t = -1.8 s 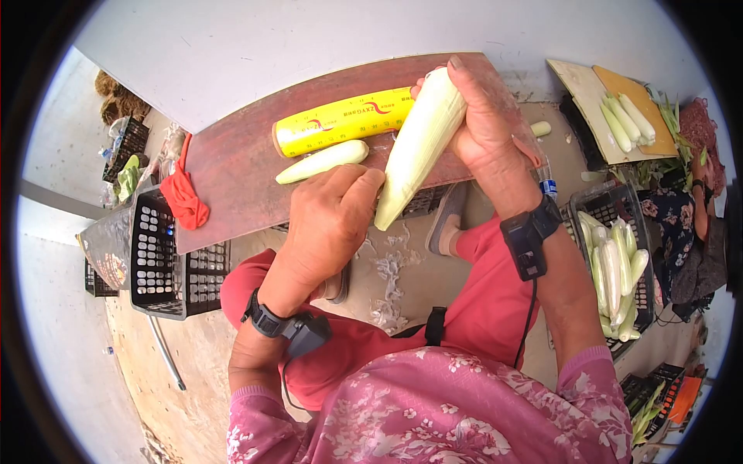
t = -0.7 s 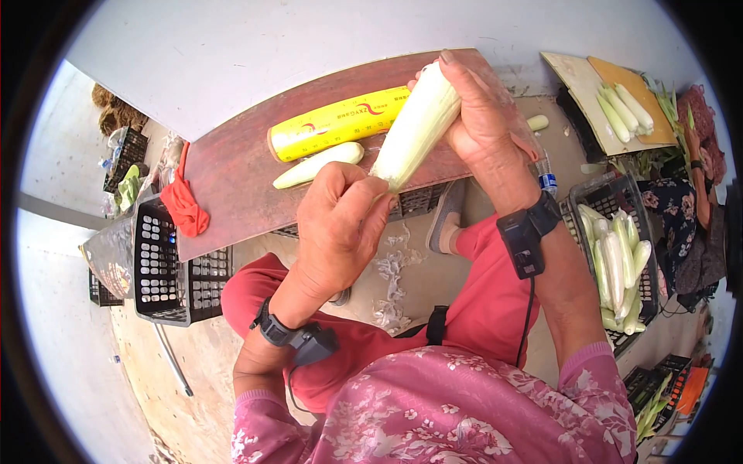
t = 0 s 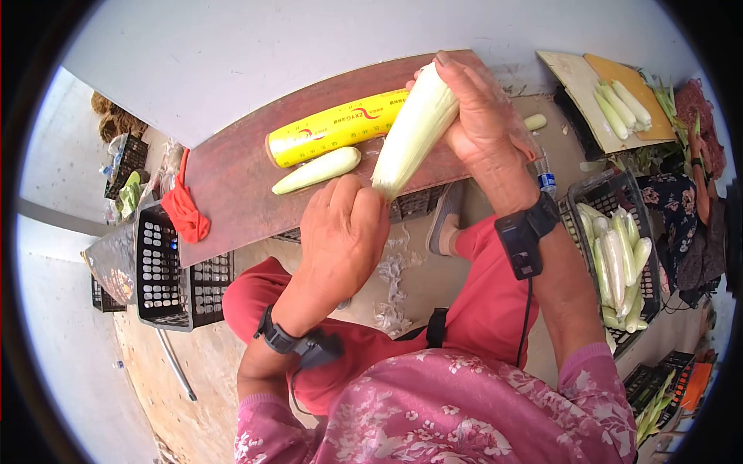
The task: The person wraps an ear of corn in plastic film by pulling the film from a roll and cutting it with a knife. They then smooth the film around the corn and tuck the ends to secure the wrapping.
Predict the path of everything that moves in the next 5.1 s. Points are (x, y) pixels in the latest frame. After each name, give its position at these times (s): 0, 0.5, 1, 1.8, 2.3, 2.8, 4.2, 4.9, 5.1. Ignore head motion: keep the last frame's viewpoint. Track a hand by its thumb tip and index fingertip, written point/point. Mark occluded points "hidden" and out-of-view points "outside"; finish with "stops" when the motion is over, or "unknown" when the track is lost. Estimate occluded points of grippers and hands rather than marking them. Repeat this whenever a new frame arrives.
left hand: (377, 206)/(375, 204) (361, 175)/(363, 187) (366, 188)/(370, 197) (369, 182)/(375, 193) (368, 175)/(375, 186) (360, 177)/(374, 171) (399, 210)/(392, 193) (373, 215)/(351, 192) (428, 191)/(369, 121)
right hand: (442, 60)/(432, 61) (445, 58)/(428, 57) (453, 56)/(434, 55) (449, 58)/(430, 60) (447, 58)/(427, 62) (448, 64)/(432, 58) (448, 62)/(432, 62) (431, 72)/(425, 63) (418, 75)/(418, 66)

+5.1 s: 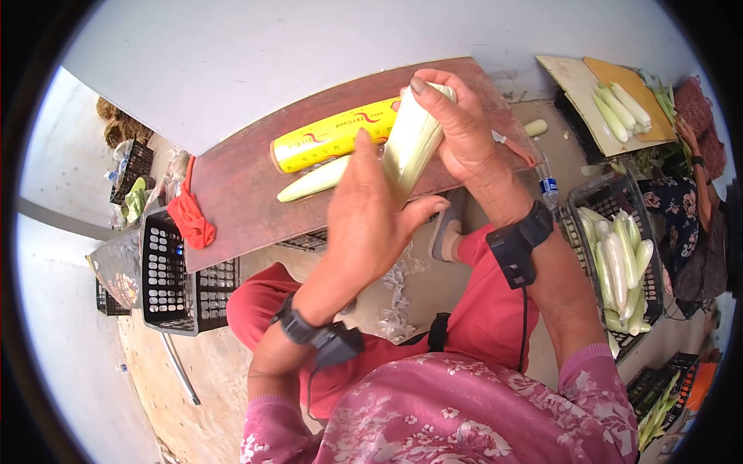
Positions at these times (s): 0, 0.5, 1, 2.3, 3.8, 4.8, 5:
large ear of corn in plastic film: (410, 148) (428, 147) (417, 146) (365, 192) (346, 182) stops
left hand: (426, 198)/(369, 131) (436, 212)/(426, 201) (436, 184)/(384, 121) (341, 216)/(335, 172) (327, 217)/(327, 155) (325, 217)/(333, 154) (321, 218)/(324, 157)
right hand: (415, 86)/(416, 76) (436, 84)/(433, 75) (407, 107)/(409, 91) (392, 145)/(391, 147) (392, 184)/(389, 155) (398, 171)/(409, 163) (418, 158)/(426, 149)

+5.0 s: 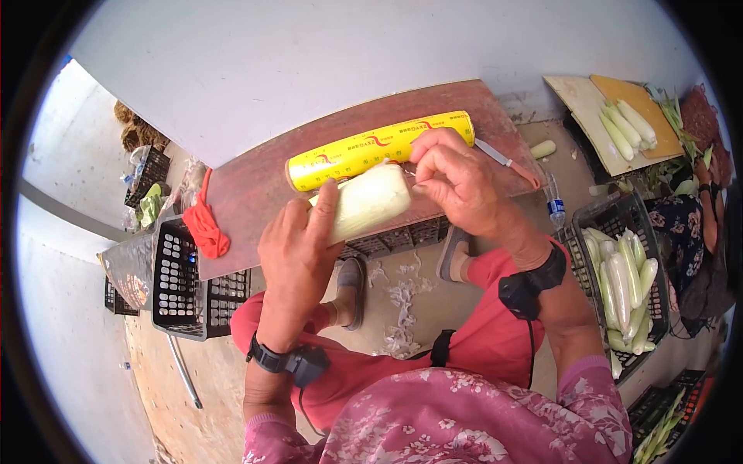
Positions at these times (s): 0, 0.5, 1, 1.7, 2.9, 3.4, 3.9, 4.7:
large ear of corn in plastic film: (354, 208) (340, 221) (359, 239) (368, 256) (442, 242) (431, 261) (405, 246) (423, 238)
left hand: (330, 236)/(333, 181) (335, 243)/(349, 192) (347, 256)/(356, 205) (360, 252)/(373, 219) (324, 238)/(310, 200) (418, 297)/(414, 240) (374, 274)/(384, 217) (405, 274)/(390, 219)
right hand: (420, 184)/(427, 176) (371, 258)/(332, 193) (400, 261)/(375, 211) (386, 277)/(357, 186) (486, 255)/(476, 220) (465, 270)/(455, 226) (501, 226)/(516, 183) (486, 221)/(488, 223)

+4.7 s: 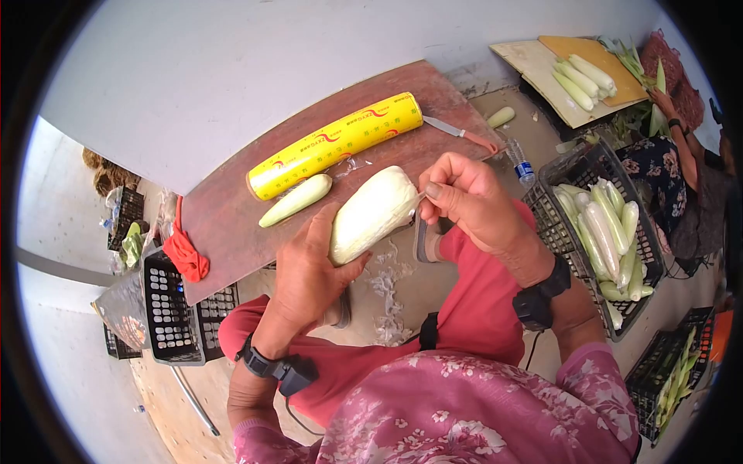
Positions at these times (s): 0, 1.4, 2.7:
large ear of corn in plastic film: (369, 216) (385, 222) (385, 246)
left hand: (362, 256)/(336, 205) (385, 275)/(377, 224) (363, 274)/(363, 222)
right hand: (426, 187)/(430, 189) (441, 260)/(438, 253) (467, 234)/(452, 147)

